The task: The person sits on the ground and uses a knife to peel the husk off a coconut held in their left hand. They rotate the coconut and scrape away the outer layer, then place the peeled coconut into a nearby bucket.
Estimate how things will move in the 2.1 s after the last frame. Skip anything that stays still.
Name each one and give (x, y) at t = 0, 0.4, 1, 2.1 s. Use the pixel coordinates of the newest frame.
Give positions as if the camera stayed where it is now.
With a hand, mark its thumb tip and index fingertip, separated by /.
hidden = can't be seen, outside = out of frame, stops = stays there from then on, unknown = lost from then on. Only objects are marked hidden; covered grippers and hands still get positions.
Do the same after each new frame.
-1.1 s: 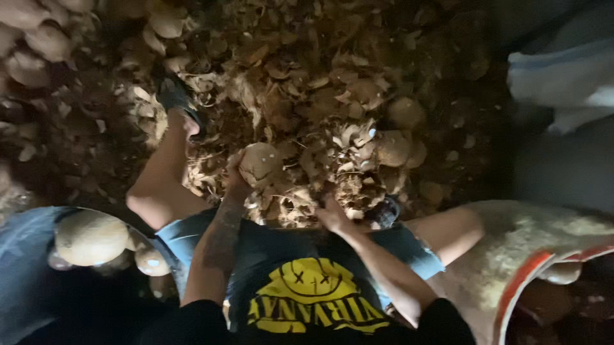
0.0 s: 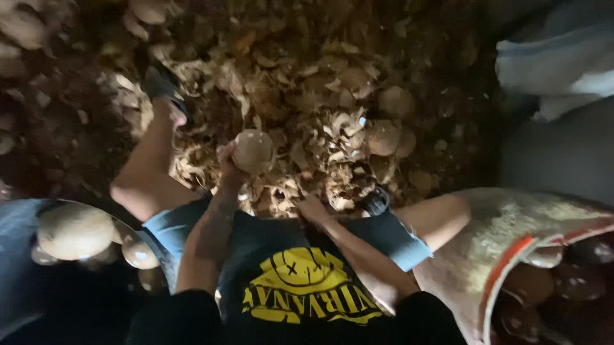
large knife with dark handle: (298, 189) (340, 177) (357, 204) (347, 178)
left hand: (235, 138)/(241, 140) (250, 142)/(254, 136) (248, 136)/(259, 142) (242, 140)/(260, 148)
right hand: (294, 212)/(294, 209) (330, 186)/(325, 190) (299, 197)/(302, 195) (332, 184)/(335, 191)

